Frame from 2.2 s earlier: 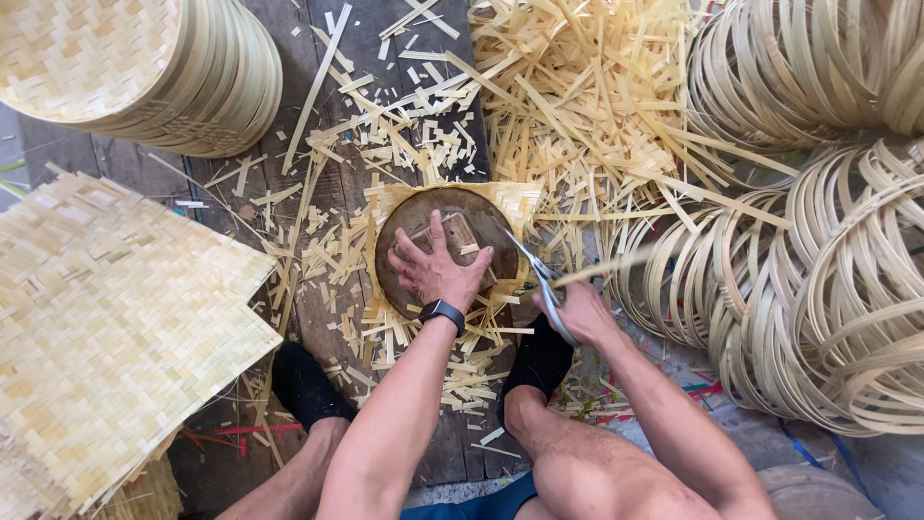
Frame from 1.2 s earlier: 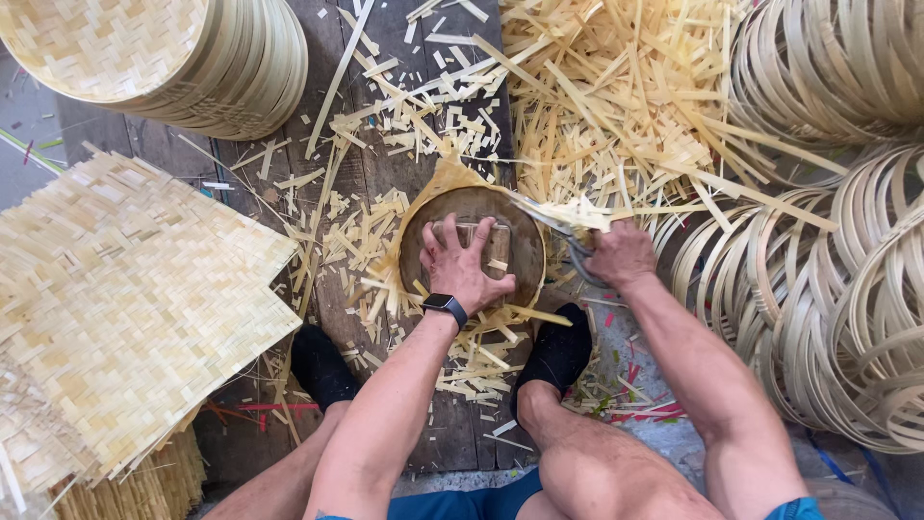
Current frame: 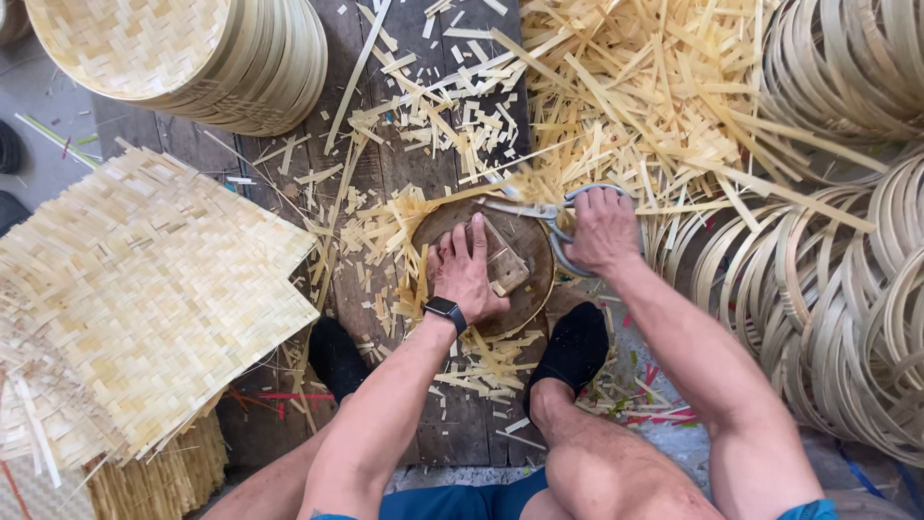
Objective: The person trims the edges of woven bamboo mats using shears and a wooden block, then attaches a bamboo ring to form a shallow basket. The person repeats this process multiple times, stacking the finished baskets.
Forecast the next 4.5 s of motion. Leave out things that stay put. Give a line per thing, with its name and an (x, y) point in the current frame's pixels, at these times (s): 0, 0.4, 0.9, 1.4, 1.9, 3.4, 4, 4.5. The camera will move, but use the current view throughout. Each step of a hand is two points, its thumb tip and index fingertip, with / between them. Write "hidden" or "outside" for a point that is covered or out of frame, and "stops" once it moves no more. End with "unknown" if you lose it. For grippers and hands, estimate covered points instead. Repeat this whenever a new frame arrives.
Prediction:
metal shears: (556, 217) (552, 217) (557, 219) (551, 214) (544, 223) (535, 213) (532, 215) (524, 217)
round wooden block: (482, 266) (479, 269) (476, 267) (480, 273) (474, 275) (467, 276) stops
shallow woven bamboo basket: (482, 266) (479, 269) (476, 267) (480, 273) (474, 275) (467, 276) stops
left hand: (505, 306)/(472, 213) (485, 322)/(496, 224) (518, 287)/(446, 227) (496, 322)/(490, 236) (481, 325)/(509, 249) (490, 317)/(457, 230) (512, 286)/(451, 233) (502, 315)/(476, 238)
right hand: (573, 229)/(594, 214) (573, 228)/(590, 208) (571, 237)/(599, 213) (584, 206)/(587, 205) (565, 246)/(591, 206) (555, 225)/(576, 204) (558, 219)/(567, 209) (540, 221)/(563, 222)

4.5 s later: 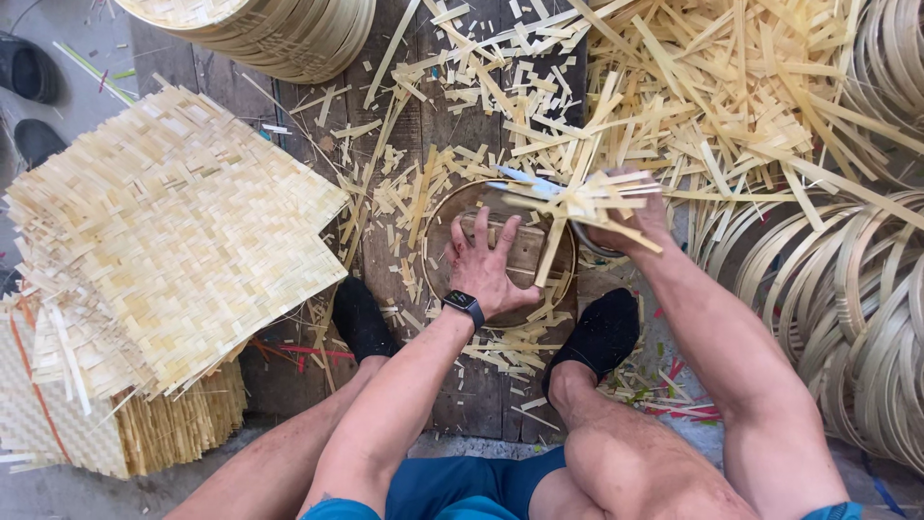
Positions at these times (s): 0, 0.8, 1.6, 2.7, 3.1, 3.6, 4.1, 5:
metal shears: (566, 199) (657, 266) (653, 207) stops
round wooden block: (500, 254) (496, 259) (498, 270) (509, 263) (514, 259) (513, 240) (504, 239) (569, 236)
shallow woven bamboo basket: (500, 254) (497, 259) (500, 270) (509, 263) (514, 259) (513, 241) (504, 240) (559, 212)
left hand: (533, 299)/(515, 217) (530, 306)/(517, 222) (504, 195)/(496, 190) (448, 231)/(438, 228) (449, 282)/(453, 296) (489, 303)/(487, 308) (480, 297)/(466, 289) (519, 281)/(508, 226)
right hand: (582, 205)/(606, 208) (673, 289)/(687, 280) (585, 259)/(597, 242) (575, 269)/(580, 266) (577, 268)/(583, 265) (579, 269)/(584, 272) (529, 285)/(591, 210) (590, 243)/(559, 218)

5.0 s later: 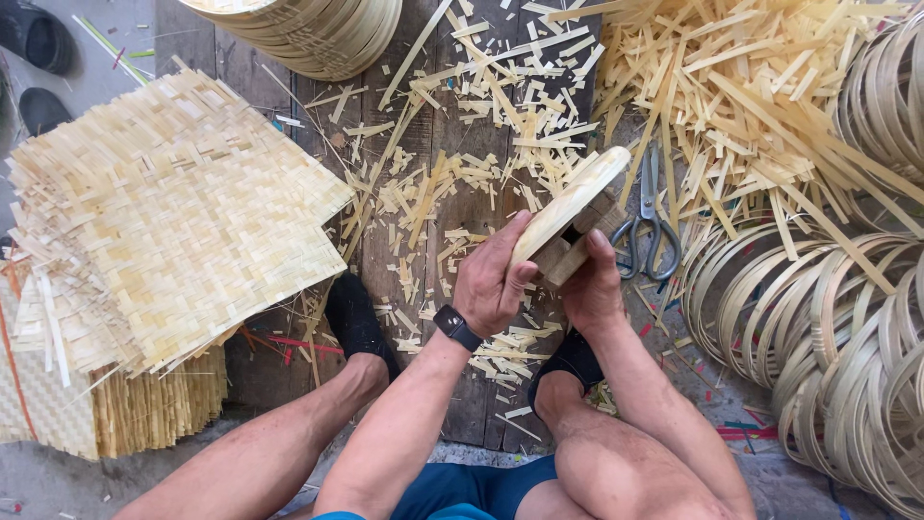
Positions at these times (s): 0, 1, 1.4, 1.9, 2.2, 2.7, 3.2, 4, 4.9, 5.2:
round wooden block: (575, 231) (605, 244) (539, 213) (503, 226) stops
shallow woven bamboo basket: (569, 205) (466, 205) (405, 209) (487, 233) (493, 228) (523, 177) outside outside outside outside
square woven bamboo mat: (199, 238) (199, 238) (199, 238) (199, 238) (199, 238) (199, 238) (199, 238) (199, 238) (195, 236) (358, 210)
left hand: (530, 265)/(521, 213) (393, 180)/(416, 183) (299, 161)/(334, 164) (425, 165)/(434, 170) (572, 243)/(540, 200) (463, 252)/(483, 241) (235, 3)/outside (241, 20)/outside (280, 285)/(273, 259) (381, 290)/(394, 262)
right hand: (596, 237)/(563, 216) (667, 268)/(613, 230) (587, 257)/(544, 252) (550, 302)/(554, 300) (572, 299)/(577, 300) (578, 300)/(584, 307) (579, 295)/(586, 302) (577, 295)/(584, 302) (578, 301)/(583, 306) (597, 282)/(590, 277)

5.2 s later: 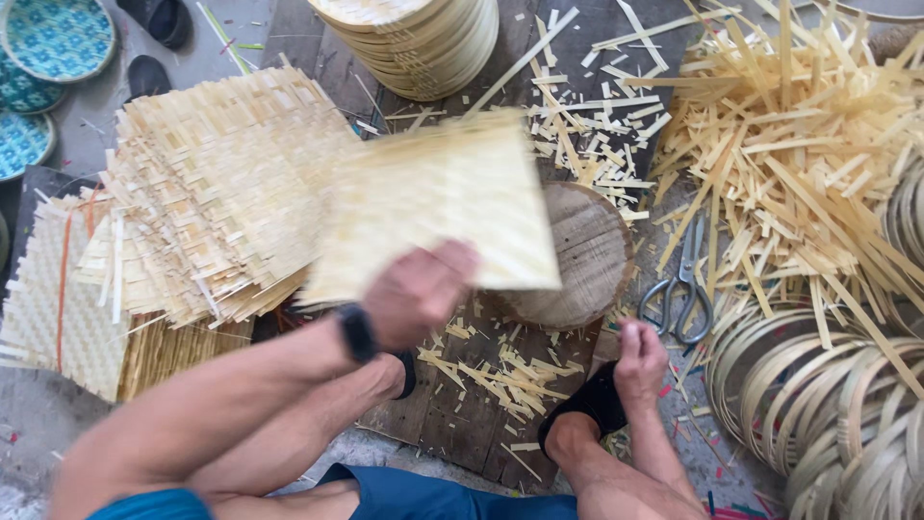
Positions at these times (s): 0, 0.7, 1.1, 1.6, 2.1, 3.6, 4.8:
square woven bamboo mat: (433, 209) (559, 251) (559, 251) (575, 252) stops
thin bamboo ring: hidden hidden hidden outside outside outside (682, 329)
left hand: (443, 283)/(463, 260) (483, 243)/(473, 239) (486, 244)/(476, 235) (476, 227)/(450, 207) (467, 226)/(445, 208) (470, 220)/(451, 206) (556, 227)/(554, 268)
right hand: (629, 326)/(621, 321) (627, 292)/(633, 287) (805, 390)/(837, 386) outside outside outside (904, 281)/(838, 318)

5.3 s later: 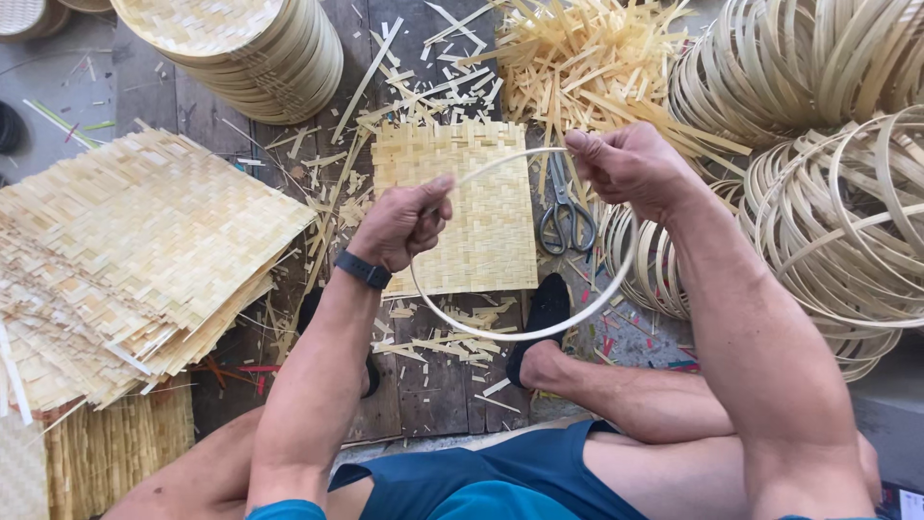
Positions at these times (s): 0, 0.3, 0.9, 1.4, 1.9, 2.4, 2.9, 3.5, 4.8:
thin bamboo ring: (523, 243) (491, 148) (486, 207) (460, 186) (454, 208) (453, 206) (455, 206) (455, 212) (463, 217)
left hand: (441, 179)/(435, 211) (368, 170)/(395, 182) (377, 129)/(379, 163) (363, 164)/(366, 170) (384, 210)/(379, 204) (382, 202)/(376, 201) (387, 203)/(378, 204) (388, 206)/(381, 208) (463, 143)/(450, 162)
right hand: (573, 134)/(585, 177) (625, 129)/(573, 146) (583, 173)/(568, 159) (544, 183)/(547, 169) (520, 198)/(520, 183) (519, 200)/(523, 189) (522, 201)/(526, 190) (519, 197)/(523, 194) (481, 135)/(480, 139)

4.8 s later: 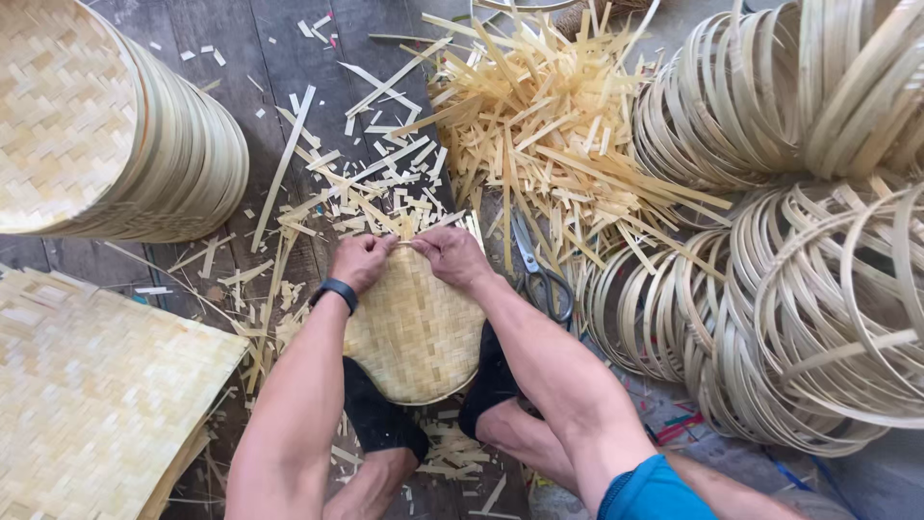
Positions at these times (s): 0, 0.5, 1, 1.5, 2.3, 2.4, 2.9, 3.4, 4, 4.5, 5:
round wooden block: hidden hidden hidden hidden hidden hidden hidden hidden (418, 339) (416, 339) (435, 356)
square woven bamboo mat: (414, 318) (414, 321) (413, 323) (421, 329) (428, 329) (422, 330) (413, 331) (410, 335) (414, 331) (416, 333) (434, 348)
thin bamboo ring: (414, 322) (414, 327) (413, 327) (421, 334) (431, 332) (422, 334) (414, 332) (410, 335) (419, 340) hidden hidden
left hand: (396, 238)/(386, 258) (396, 242)/(389, 257) (397, 244)/(389, 259) (356, 252)/(341, 231) (344, 305)/(347, 311) (338, 315)/(336, 325) (326, 373)/(325, 375) (319, 339)/(335, 326) (306, 358)/(332, 337) (348, 352)/(333, 346) (327, 371)/(309, 355)
right hand: (414, 243)/(414, 243) (441, 248)/(434, 249) (449, 239)/(450, 269) (361, 253)/(380, 256) (354, 279)/(381, 260) (387, 259)/(400, 245) (629, 425)/(642, 375) (465, 324)/(478, 314) (512, 296)/(482, 294) (403, 393)/(407, 297) (422, 399)/(419, 317)

